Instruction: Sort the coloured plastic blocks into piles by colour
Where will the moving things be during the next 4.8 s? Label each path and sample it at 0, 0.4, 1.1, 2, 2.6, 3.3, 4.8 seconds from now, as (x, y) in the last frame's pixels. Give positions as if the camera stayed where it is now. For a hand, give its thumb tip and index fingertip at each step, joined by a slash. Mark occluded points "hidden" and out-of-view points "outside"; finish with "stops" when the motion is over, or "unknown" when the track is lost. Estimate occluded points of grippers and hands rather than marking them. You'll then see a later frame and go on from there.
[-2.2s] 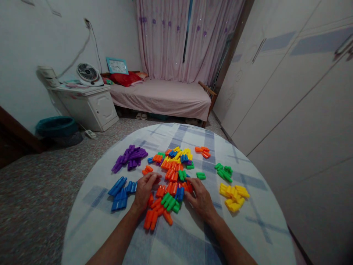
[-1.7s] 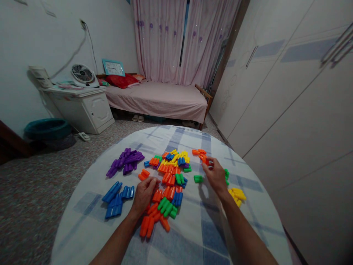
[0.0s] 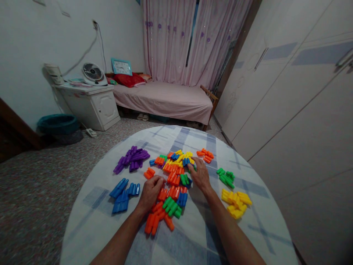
yellow plastic block: (189, 155) (191, 155) (194, 153) (246, 198) (251, 200) stops
green plastic block: (203, 180) (203, 180) (203, 180) (203, 180) (203, 180) (225, 165) (227, 170)
green plastic block: (192, 171) (192, 171) (192, 171) (192, 171) (192, 171) (192, 171) (205, 174)
right hand: (190, 164)/(190, 159) (190, 155)/(190, 150) (192, 154)/(192, 150) (254, 197)/(252, 193) (212, 186)/(208, 179) (224, 166)/(223, 164) (206, 178)/(202, 172)

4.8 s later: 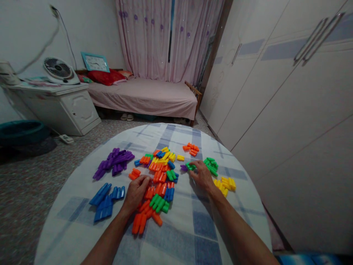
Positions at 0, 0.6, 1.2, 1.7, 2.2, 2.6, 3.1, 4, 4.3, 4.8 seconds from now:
green plastic block: (191, 167) (209, 162) (210, 163) (210, 163) hidden hidden hidden hidden hidden hidden
green plastic block: (172, 175) (172, 175) (171, 175) (178, 170) (214, 159) stops
right hand: (192, 171)/(188, 166) (210, 164)/(210, 160) (175, 177)/(173, 171) (179, 173)/(179, 167) (213, 158)/(214, 157) (212, 158)/(213, 155) (178, 175)/(175, 170) (182, 174)/(182, 169) stops

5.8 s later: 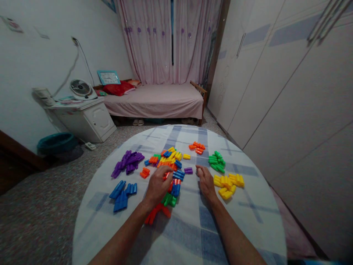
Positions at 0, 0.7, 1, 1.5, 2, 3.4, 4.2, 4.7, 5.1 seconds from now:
purple plastic block: (189, 171) (180, 159) (134, 151) (134, 153) stops
orange plastic block: (145, 173) (145, 173) (145, 173) (145, 173) hidden (166, 177) (198, 149) (195, 149) (195, 149)
left hand: (172, 173)/(175, 172) (179, 162)/(180, 158) (135, 153)/(135, 151) (145, 159)/(147, 156) (154, 167)/(154, 159) (166, 179)/(165, 172) (147, 165)/(154, 168) stops
right hand: (200, 169)/(195, 166) (200, 168)/(195, 167) (197, 170)/(194, 168) (196, 170)/(194, 169) (196, 171)/(193, 169) (172, 181)/(165, 174) (202, 147)/(201, 147) (163, 156)/(162, 150) (155, 159)/(157, 155)

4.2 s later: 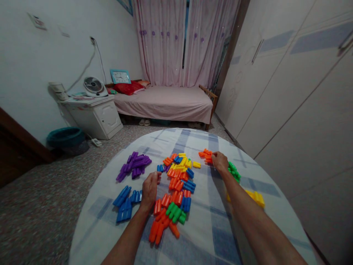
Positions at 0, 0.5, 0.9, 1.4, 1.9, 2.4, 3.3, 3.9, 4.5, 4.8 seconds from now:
orange plastic block: (167, 161) (167, 161) (164, 162) (208, 154) (208, 154) (207, 155) hidden hidden hidden hidden
orange plastic block: (174, 157) (174, 157) (174, 157) (174, 157) (174, 157) (173, 156) (197, 156) (212, 155) stops
right hand: (214, 156)/(212, 155) (172, 162)/(171, 156) (163, 165)/(165, 160) (207, 155)/(210, 153) (195, 154)/(196, 150) (173, 160)/(172, 154) unknown

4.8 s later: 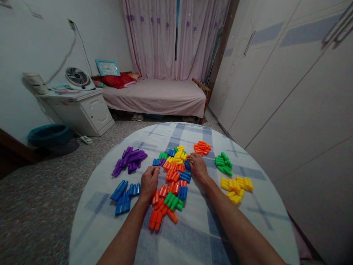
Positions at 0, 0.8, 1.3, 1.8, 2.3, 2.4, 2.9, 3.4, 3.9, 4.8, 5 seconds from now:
yellow plastic block: (189, 158) (215, 191) (224, 193) stops
yellow plastic block: hidden (184, 158) (184, 158) (182, 156) (221, 167) (237, 176) (244, 185) hidden hidden (240, 181) (240, 181)
right hand: (190, 161)/(187, 157) (214, 190)/(211, 189) (198, 171)/(195, 165) (184, 158)/(183, 152) (220, 169)/(219, 162) (234, 176)/(233, 168) (243, 189)/(241, 182) (225, 174)/(227, 159) (220, 162)/(224, 153) (190, 153)/(188, 148) (182, 156)/(179, 153)

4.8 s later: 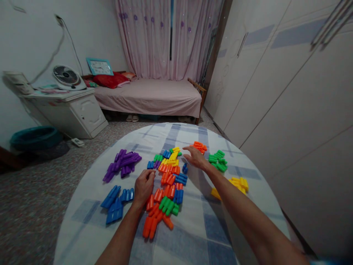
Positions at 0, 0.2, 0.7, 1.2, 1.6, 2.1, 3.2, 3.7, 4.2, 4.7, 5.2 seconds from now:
green plastic block: (180, 154) (180, 154) (180, 154) (180, 154) (179, 154) (180, 155) (220, 156) stops
green plastic block: (172, 151) (172, 151) (172, 151) (172, 151) (172, 151) (172, 151) (172, 151) (172, 151) (173, 152) (190, 147) (219, 154)
right hand: (186, 154)/(183, 149) (177, 158)/(175, 154) (176, 168)/(174, 161) (185, 159)/(182, 154) (181, 157)/(181, 153) (182, 158)/(180, 153) (217, 155)/(218, 154) (175, 152)/(174, 146) (174, 153)/(175, 150) (194, 148)/(193, 147) (222, 155)/(221, 154)

